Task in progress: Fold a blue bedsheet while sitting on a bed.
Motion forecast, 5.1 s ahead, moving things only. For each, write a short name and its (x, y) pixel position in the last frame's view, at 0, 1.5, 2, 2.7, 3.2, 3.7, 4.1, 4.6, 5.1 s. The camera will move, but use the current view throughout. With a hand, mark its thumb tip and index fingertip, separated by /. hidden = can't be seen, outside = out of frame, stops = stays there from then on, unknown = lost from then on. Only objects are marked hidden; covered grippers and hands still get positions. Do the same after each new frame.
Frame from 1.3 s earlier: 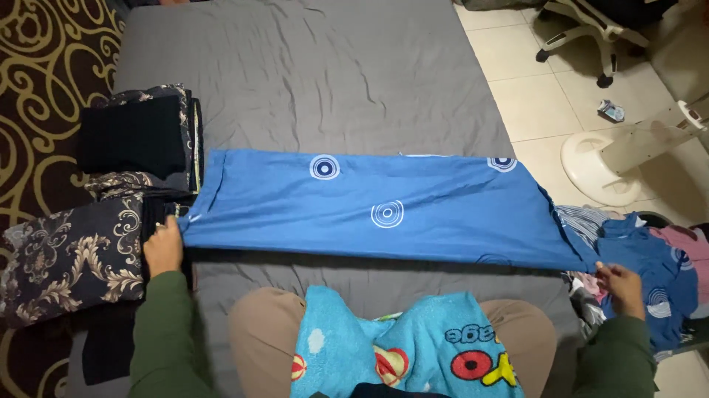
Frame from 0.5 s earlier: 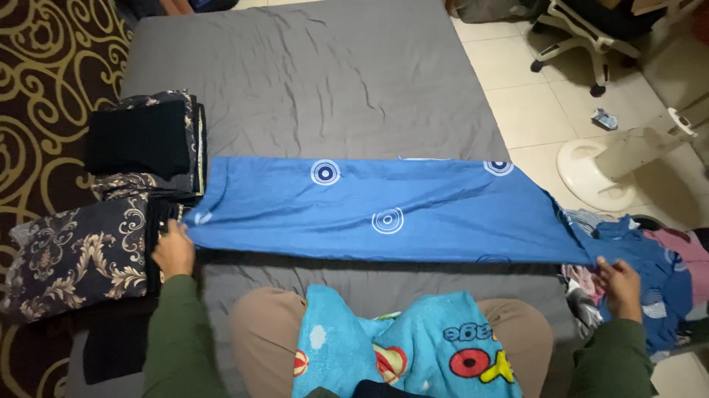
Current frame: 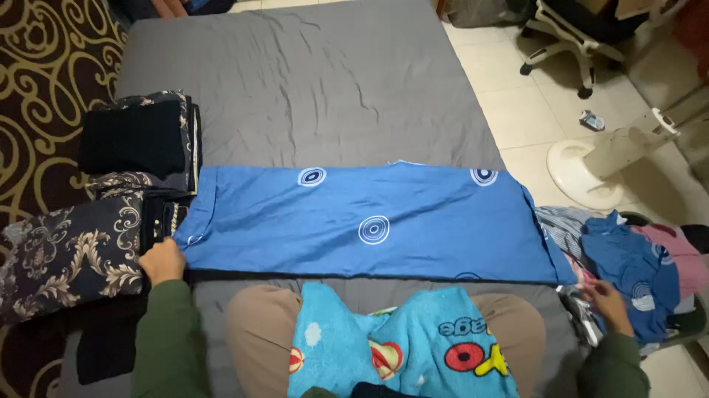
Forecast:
blue bedsheet with circle pattern: (369, 222) (369, 225) (372, 223) (370, 231) (379, 235) (377, 226) (370, 217) (375, 209) (366, 196)
left hand: (173, 248)/(170, 247) (161, 232)/(152, 239) (170, 239)/(163, 236) (257, 178)/(266, 155) (210, 179)/(208, 179) (182, 171)/(167, 173) (184, 173)/(181, 175) (284, 168)/(273, 170) (367, 202)/(363, 199)
right hand: (582, 280)/(581, 280) (573, 273)/(581, 264) (566, 265)/(574, 259) (524, 184)/(517, 171) (552, 190)/(553, 186) (581, 195)/(586, 188) (563, 181)/(562, 181) (500, 160)/(503, 163) (375, 204)/(379, 202)

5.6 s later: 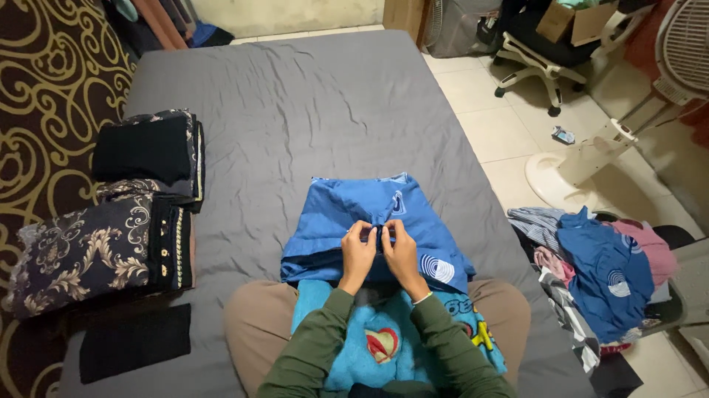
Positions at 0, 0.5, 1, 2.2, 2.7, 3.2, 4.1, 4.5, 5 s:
blue bedsheet with circle pattern: (373, 219) (372, 217) (383, 239) (402, 157) (377, 202) (367, 189) stops
left hand: (374, 228)/(370, 228) (363, 214)/(362, 208) (367, 200)/(370, 197) (279, 121)/(278, 117) (248, 156)/(243, 151) (261, 130)/(256, 129) (280, 245)/(276, 238) (284, 241)/(279, 225) (285, 239)/(285, 228)
right hand: (384, 228)/(387, 225) (378, 235)/(382, 221) (381, 270)/(381, 253) (528, 141)/(525, 129) (507, 173)/(507, 171) (483, 145)/(483, 141) (464, 232)/(462, 228) (448, 228)/(449, 230) (453, 229)/(454, 231)

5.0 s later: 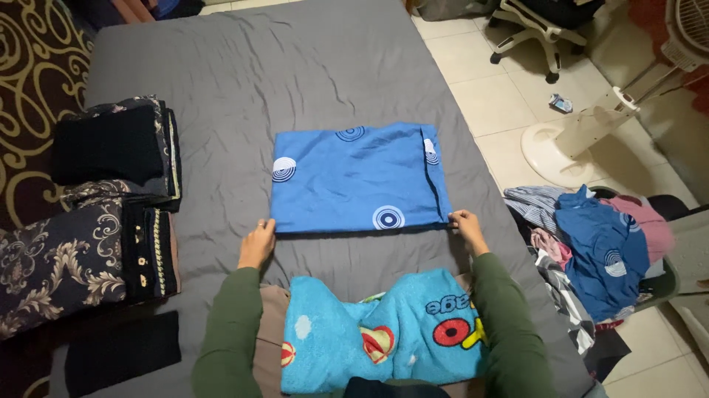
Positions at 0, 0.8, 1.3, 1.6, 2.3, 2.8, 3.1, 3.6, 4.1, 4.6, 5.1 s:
blue bedsheet with circle pattern: (358, 180) (358, 188) (361, 219) (361, 219) (364, 218) (364, 222) (365, 217) (368, 215) (367, 217) (371, 211) (371, 211)
left hand: (273, 234)/(272, 222) (262, 239)/(261, 233) (263, 250)/(260, 244) (273, 187)/(270, 179) (284, 161)/(279, 161) (282, 164)/(279, 158) (309, 190)/(306, 171) (306, 206)/(299, 186) (307, 223)/(299, 201) (304, 224)/(294, 205) (348, 194)/(342, 172)
right hand: (449, 213)/(449, 215) (448, 214)/(456, 206) (465, 223)/(466, 227) (451, 169)/(448, 172) (443, 151)/(447, 156) (453, 161)/(452, 169) (445, 179)/(447, 181) (450, 195)/(455, 199) (451, 210)/(462, 216) (459, 207)/(465, 214) (434, 178)/(434, 153)

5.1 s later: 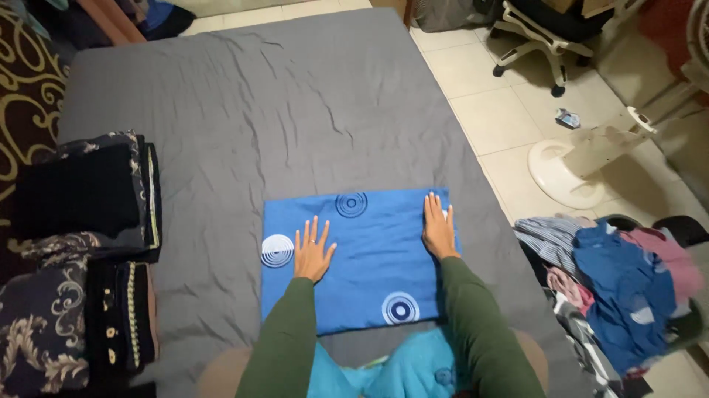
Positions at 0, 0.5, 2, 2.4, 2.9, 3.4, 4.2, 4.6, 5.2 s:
left hand: (335, 244)/(327, 220) (300, 218)/(286, 199) (302, 223)/(288, 204) (355, 260)/(349, 238) (306, 266)/(290, 248) (340, 292)/(334, 269) (279, 325)/(270, 291) (282, 335)/(279, 307) (266, 313)/(270, 301)
right hand: (429, 222)/(429, 196) (420, 209)/(430, 189) (397, 213)/(405, 193) (367, 256)/(366, 233) (396, 256)/(407, 236) (381, 285)/(383, 261) (414, 274)/(424, 254) stops

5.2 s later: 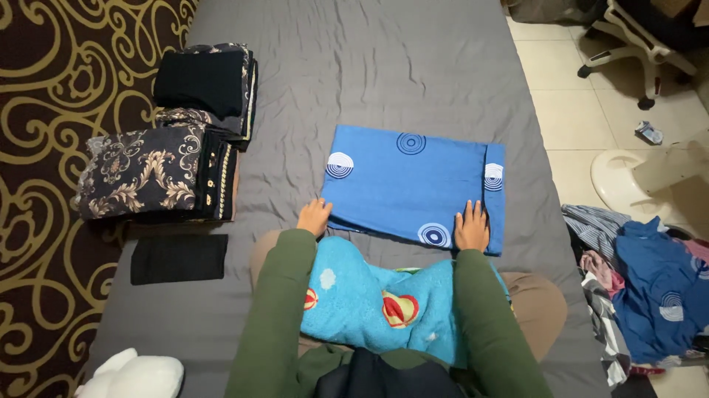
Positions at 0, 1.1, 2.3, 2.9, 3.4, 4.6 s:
left hand: (325, 213)/(330, 204) (405, 219)/(409, 195) (377, 144)/(367, 125) (356, 140)/(345, 122) (354, 163)/(342, 147) (324, 156)/(321, 165)
right hand: (458, 213)/(471, 198) (412, 209)/(416, 189) (448, 153)/(459, 136) (452, 154)/(466, 138) (452, 176)/(463, 160) (397, 155)/(410, 144)

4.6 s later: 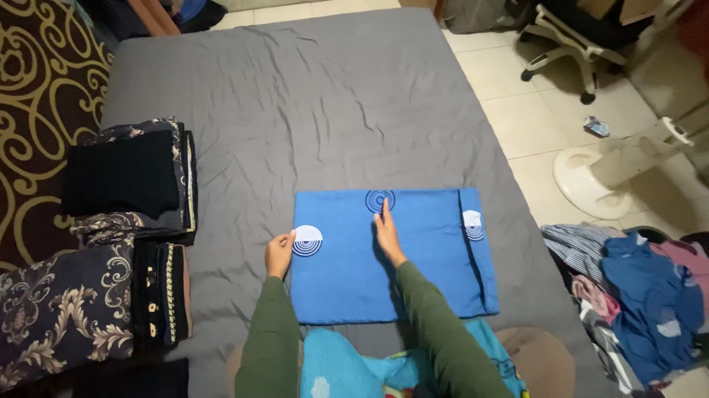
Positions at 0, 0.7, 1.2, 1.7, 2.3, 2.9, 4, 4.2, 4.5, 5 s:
blue bedsheet with circle pattern: (391, 254) (392, 253) (420, 248) (433, 235) (429, 248) (427, 243) (446, 250) stops
left hand: (294, 230)/(292, 238) (313, 237)/(314, 235) (366, 219)/(364, 209) (480, 252)/(470, 222) (426, 260)/(426, 239) (466, 301)/(472, 273) (470, 314)/(491, 302) (457, 279)/(463, 276) (427, 216)/(424, 194) (425, 223)/(420, 203)
right hand: (375, 213)/(386, 197) (377, 295)/(387, 273) (387, 286)/(392, 268) (484, 235)/(469, 238) (469, 240)/(471, 239) (464, 205)/(468, 205) (441, 202)/(434, 183) (436, 198)/(434, 178) (442, 215)/(443, 195) (438, 229)/(442, 209)

